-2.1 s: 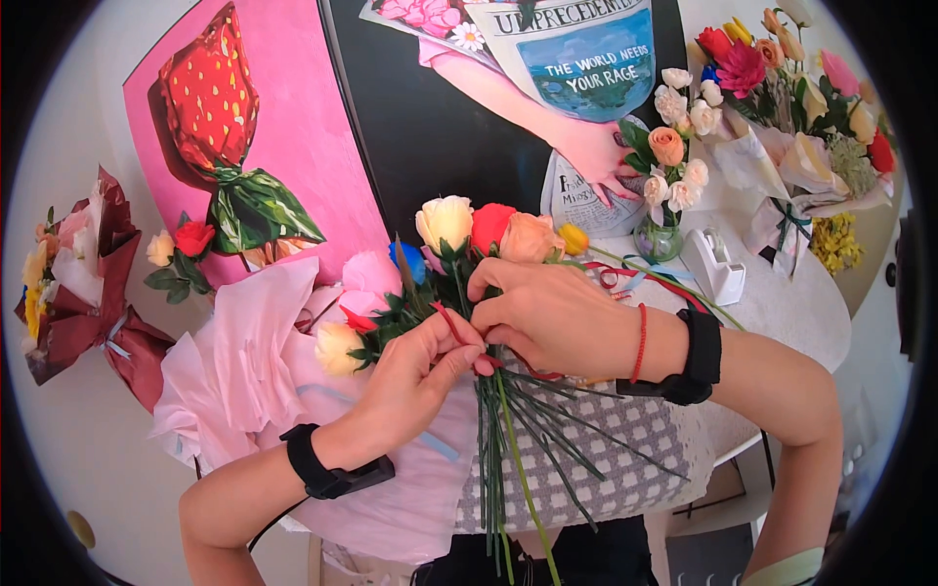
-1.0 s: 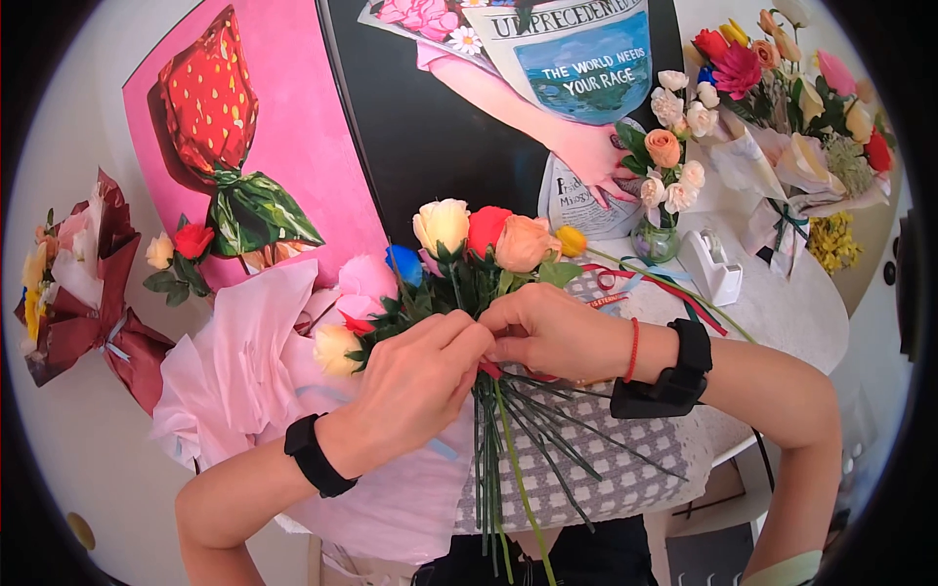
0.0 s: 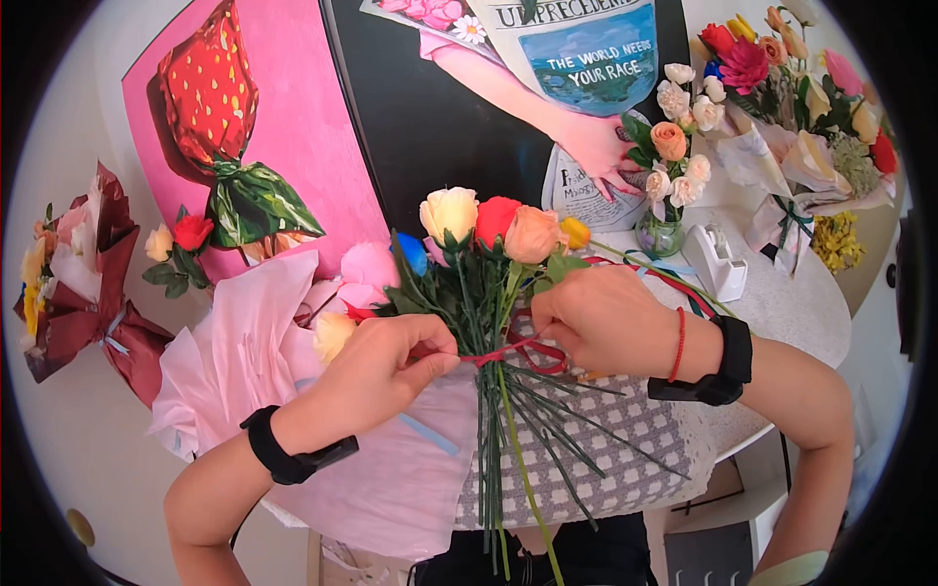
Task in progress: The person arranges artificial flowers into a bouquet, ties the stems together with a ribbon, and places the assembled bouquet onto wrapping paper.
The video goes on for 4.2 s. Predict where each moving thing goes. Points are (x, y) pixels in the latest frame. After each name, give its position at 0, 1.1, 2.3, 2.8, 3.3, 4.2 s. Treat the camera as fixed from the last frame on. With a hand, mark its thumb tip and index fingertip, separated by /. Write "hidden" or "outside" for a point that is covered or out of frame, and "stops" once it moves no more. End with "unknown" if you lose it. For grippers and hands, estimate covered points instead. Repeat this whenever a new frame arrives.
left hand: (443, 365)/(441, 364) (503, 361)/(508, 349) (489, 363)/(491, 357) (477, 356)/(493, 339) (484, 350)/(481, 340) (450, 382)/(445, 380)
right hand: (564, 333)/(562, 332) (510, 347)/(512, 333) (511, 359)/(511, 351) (509, 343)/(505, 336) (515, 335)/(513, 329) (543, 350)/(554, 344)

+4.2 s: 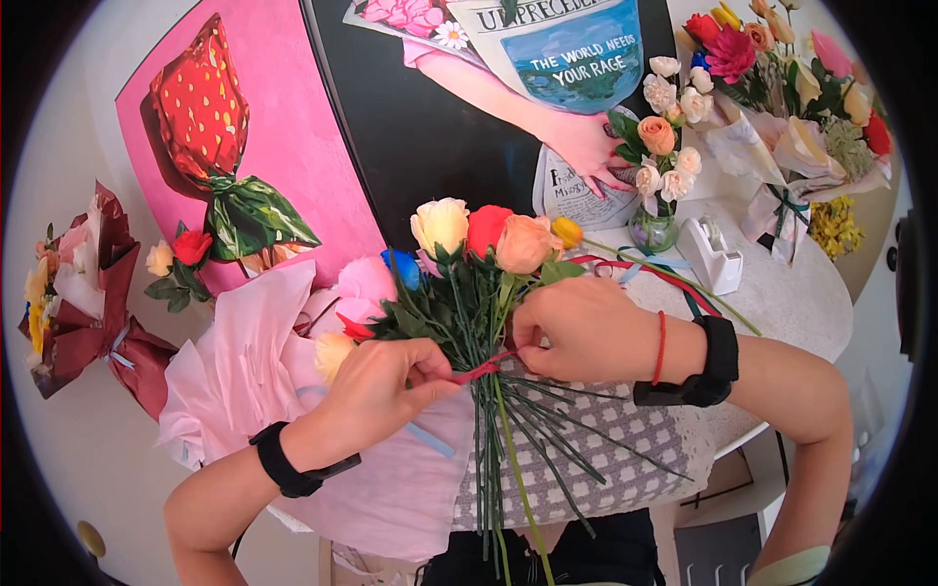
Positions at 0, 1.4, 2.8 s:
bouquet of multicolored artificial roses: (454, 297) (399, 73) hidden
short red ribbon: (485, 368) (430, 162) hidden
left hand: (444, 385)/(439, 384) (435, 194)/(419, 143) unknown
right hand: (534, 351)/(544, 345) (423, 195)/(446, 129) outside

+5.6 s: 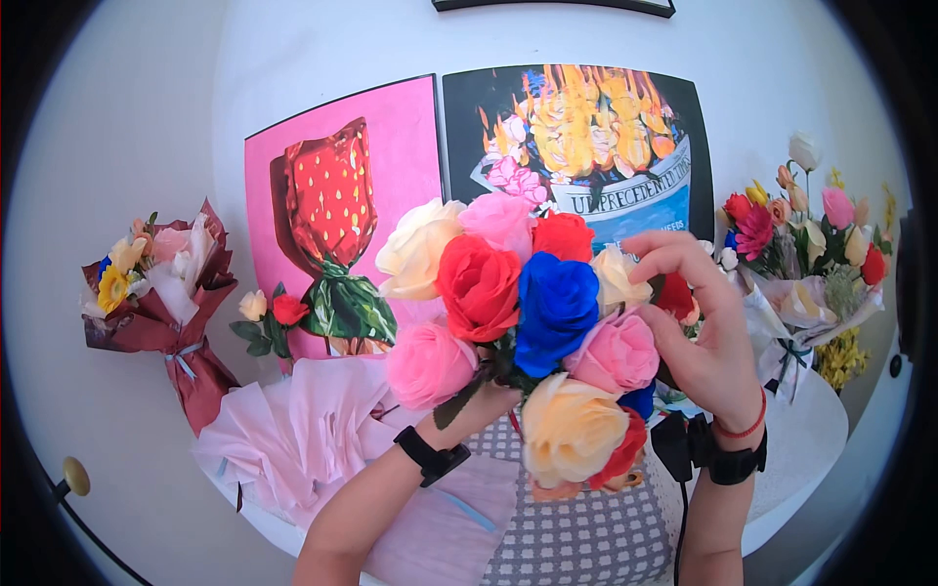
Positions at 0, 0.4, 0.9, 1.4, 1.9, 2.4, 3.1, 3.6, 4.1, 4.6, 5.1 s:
bouquet of multicolored artificial roses: hidden (526, 358) (523, 343) (491, 307) (503, 303) (499, 311) (489, 297) (476, 302) (441, 269) (451, 281) (472, 317)
short red ribbon: hidden hidden hidden hidden hidden hidden hidden hidden (487, 336) (503, 351) hidden
right hand: (645, 312)/(644, 286) (612, 378)/(608, 334) (608, 364)/(611, 312) (585, 379)/(560, 356) (552, 394)/(544, 359) (613, 334)/(617, 284) (610, 327)/(579, 266) (566, 355)/(592, 239) (532, 357)/(558, 320) (490, 392)/(505, 352) (500, 400)/(492, 359)

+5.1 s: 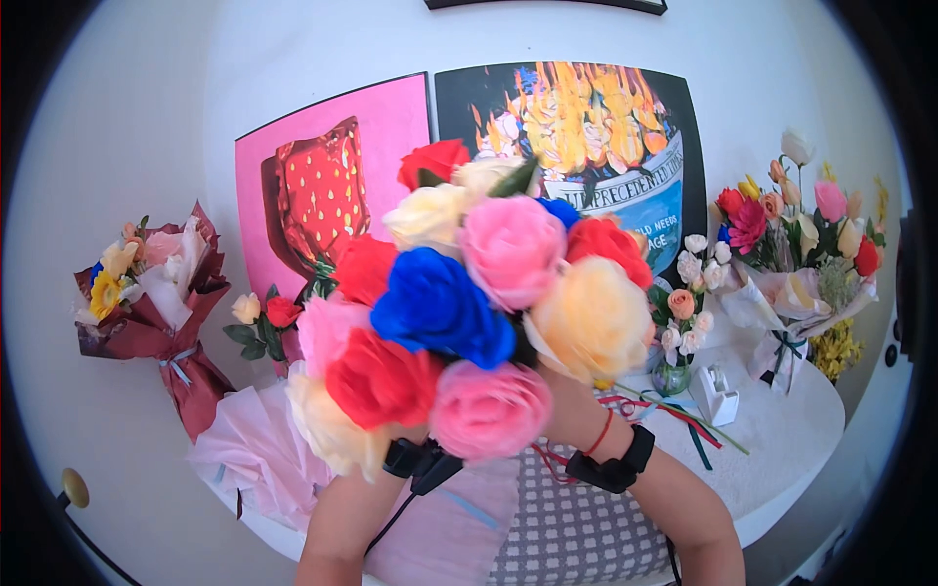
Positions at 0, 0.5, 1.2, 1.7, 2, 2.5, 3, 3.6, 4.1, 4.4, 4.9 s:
bouquet of multicolored artificial roses: (469, 315) (465, 323) (536, 375) (565, 379) (549, 389) (550, 382) (554, 387) (564, 364) (566, 374) (571, 386) (565, 386)
left hand: (455, 383)/(455, 344) (475, 379)/(482, 333) (522, 338)/(545, 328) (549, 384)/(544, 343) (529, 369)/(528, 336) (515, 357)/(513, 315) (517, 356)/(510, 324) (511, 351)/(494, 340) (513, 352)/(501, 343) (514, 349)/(506, 338) (512, 353)/(506, 336)
right hand: (500, 398)/(491, 357) (575, 473)/(579, 445) (550, 283)/(542, 251) (587, 284)/(574, 265) (597, 329)/(582, 304) (602, 302)/(603, 250) (611, 318)/(616, 281) (601, 348)/(586, 234) (606, 351)/(568, 274) (642, 343)/(617, 312) (615, 354)/(594, 329)

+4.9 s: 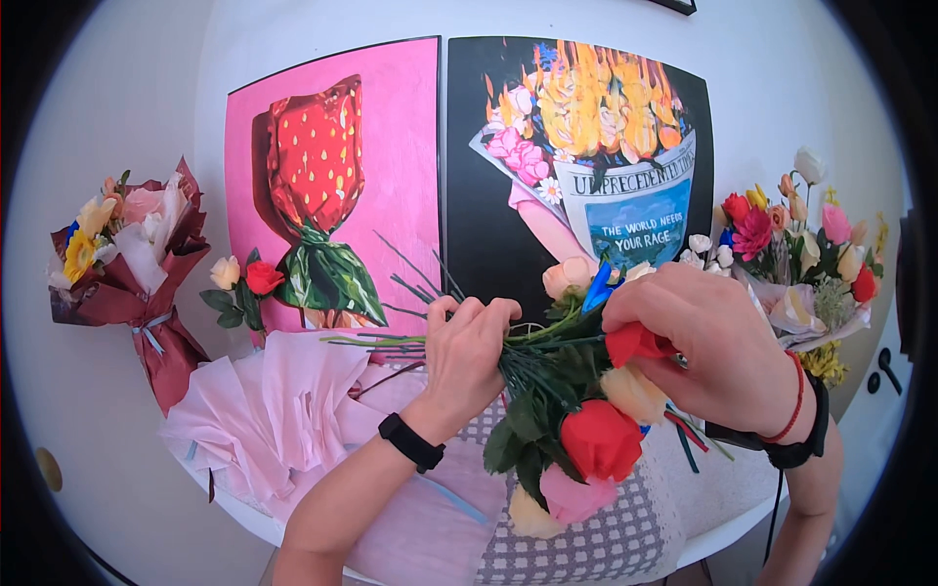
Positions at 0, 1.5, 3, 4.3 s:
bouquet of multicolored artificial roses: (579, 381) (465, 226) (439, 260) (452, 286)
left hand: (515, 339)/(512, 320) (504, 283)/(497, 291) (469, 292)/(512, 313) (496, 339)/(494, 347)
right hand: (643, 352)/(629, 324) (524, 379)/(539, 346) (503, 280)/(509, 288) (518, 320)/(520, 323)

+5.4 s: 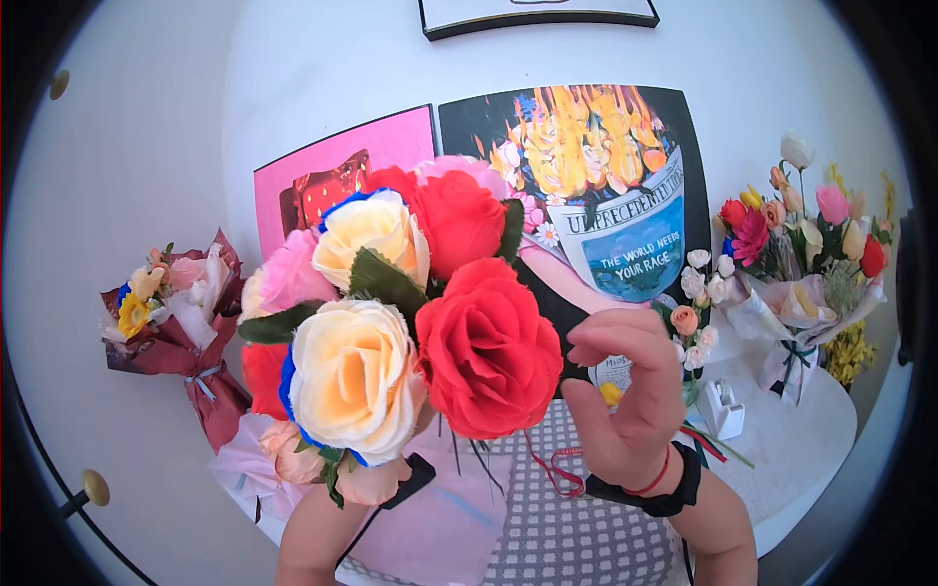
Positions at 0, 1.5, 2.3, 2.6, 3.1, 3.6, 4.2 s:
bouquet of multicolored artificial roses: (396, 322) (471, 342) (473, 347) (477, 366) (467, 382) (485, 400) (503, 423)
left hand: (425, 345)/(435, 318) (458, 356)/(498, 332) (474, 386)/(497, 348) (477, 368)/(500, 343) (517, 357)/(537, 332) (563, 355)/(580, 329) (547, 360)/(563, 330)
right hand: (563, 385)/(586, 335) (532, 435)/(530, 436) (542, 474)/(566, 455) (589, 439)/(585, 346) (654, 375)/(651, 269) (670, 379)/(653, 330) (663, 409)/(672, 308)

